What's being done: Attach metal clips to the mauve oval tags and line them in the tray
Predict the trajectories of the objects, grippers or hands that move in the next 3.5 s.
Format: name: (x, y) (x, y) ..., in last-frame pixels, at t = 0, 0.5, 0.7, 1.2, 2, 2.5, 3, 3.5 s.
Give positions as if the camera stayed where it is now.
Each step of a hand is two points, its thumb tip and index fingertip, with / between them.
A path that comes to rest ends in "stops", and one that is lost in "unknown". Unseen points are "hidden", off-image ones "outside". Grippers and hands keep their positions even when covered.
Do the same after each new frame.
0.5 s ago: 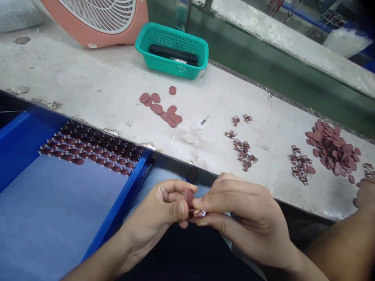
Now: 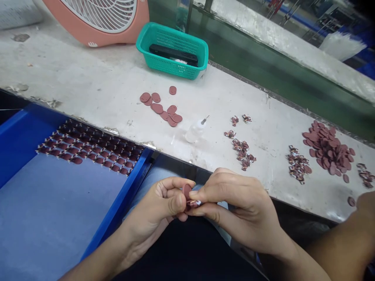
mauve oval tag: (187, 194) (181, 188) (176, 189) (166, 192) (129, 165) (77, 167) (83, 167) hidden
metal clip with mauve loop: (195, 204) (186, 193) (180, 195) (170, 190) (116, 174) (68, 171) (74, 168) hidden
left hand: (189, 196)/(192, 188) (183, 187)/(188, 185) (179, 189)/(185, 185) (165, 184)/(176, 184) (136, 172)/(136, 174) (76, 167)/(76, 168) (84, 163)/(80, 165) (94, 128)/(95, 124)
right hand: (194, 210)/(190, 202) (188, 197)/(184, 192) (183, 206)/(177, 187) (179, 198)/(172, 185) (139, 180)/(131, 174) (159, 180)/(150, 176) (166, 169)/(158, 164) (190, 147)/(210, 129)

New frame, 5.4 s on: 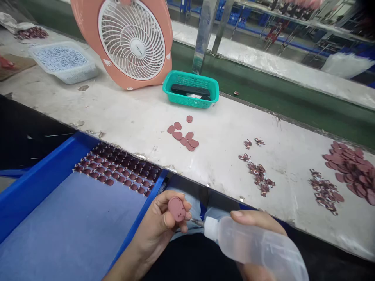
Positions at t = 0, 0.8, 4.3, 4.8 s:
clear plastic glue bottle: (253, 245) (244, 244) (220, 143) (220, 143)
right hand: (256, 266)/(232, 215) (237, 267)/(226, 219) (253, 138)/(253, 135) (274, 173)/(270, 179)

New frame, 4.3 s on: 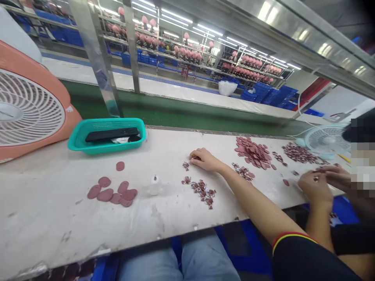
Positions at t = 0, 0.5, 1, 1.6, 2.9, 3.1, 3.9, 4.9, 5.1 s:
metal clip with mauve loop: hidden (212, 196) (217, 225) outside outside outside outside outside outside
right hand: (190, 161)/(190, 158) (211, 188)/(212, 194) (217, 221)/(209, 210) outside outside outside outside outside outside

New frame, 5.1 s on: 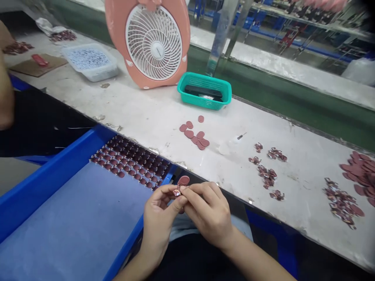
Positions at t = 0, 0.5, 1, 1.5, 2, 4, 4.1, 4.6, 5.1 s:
clear plastic glue bottle: (230, 146) (230, 146) (230, 146) (230, 146) (229, 146) hidden (263, 222) (253, 216) (255, 213)
mauve oval tag: (183, 181) (125, 181) (124, 180) (126, 178) (130, 176) stops
metal clip with mauve loop: (177, 192) (118, 187) (117, 182) (118, 178) (126, 174) stops
left hand: (186, 194)/(178, 190) (128, 179)/(129, 180) (124, 178)/(121, 180) (124, 174)/(121, 176) (204, 141)/(203, 137) (187, 186)/(192, 179) stops
right hand: (185, 197)/(180, 189) (176, 213)/(168, 209) (194, 198)/(187, 194) (209, 190)/(202, 185) (220, 149)/(229, 140) unknown

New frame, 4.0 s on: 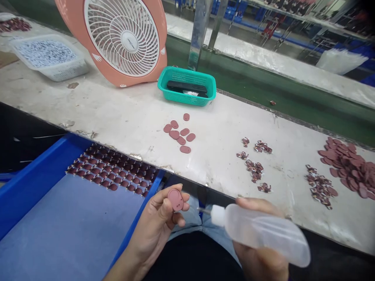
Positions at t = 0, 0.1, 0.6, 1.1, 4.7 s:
clear plastic glue bottle: hidden (249, 234) (238, 229) (239, 228) (216, 149)
mauve oval tag: (175, 200) (176, 200) (177, 200) (176, 200) (199, 210)
left hand: (170, 197)/(178, 186) (171, 199)/(178, 187) (173, 199)/(180, 188) (172, 199)/(178, 188) (204, 208)/(198, 196)

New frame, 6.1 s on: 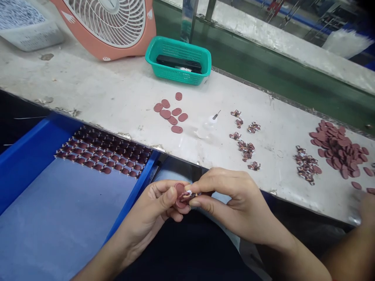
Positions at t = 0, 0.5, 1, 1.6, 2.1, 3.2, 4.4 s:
mauve oval tag: (180, 194) (180, 192) (183, 201) (180, 194) (180, 188) (174, 187) (139, 162)
metal clip with mauve loop: (187, 196) (186, 196) (192, 218) (185, 203) (184, 193) (179, 185) (130, 171)
left hand: (180, 187)/(188, 195) (180, 184)/(188, 192) (186, 201)/(192, 196) (181, 188)/(190, 189) (185, 184)/(188, 186) (175, 177)/(177, 185) (138, 170)/(138, 173)
right hand: (191, 201)/(185, 197) (190, 198)/(183, 197) (198, 216)/(188, 212) (189, 204)/(183, 198) (188, 197)/(180, 192) (191, 189)/(184, 179) (141, 177)/(134, 173)

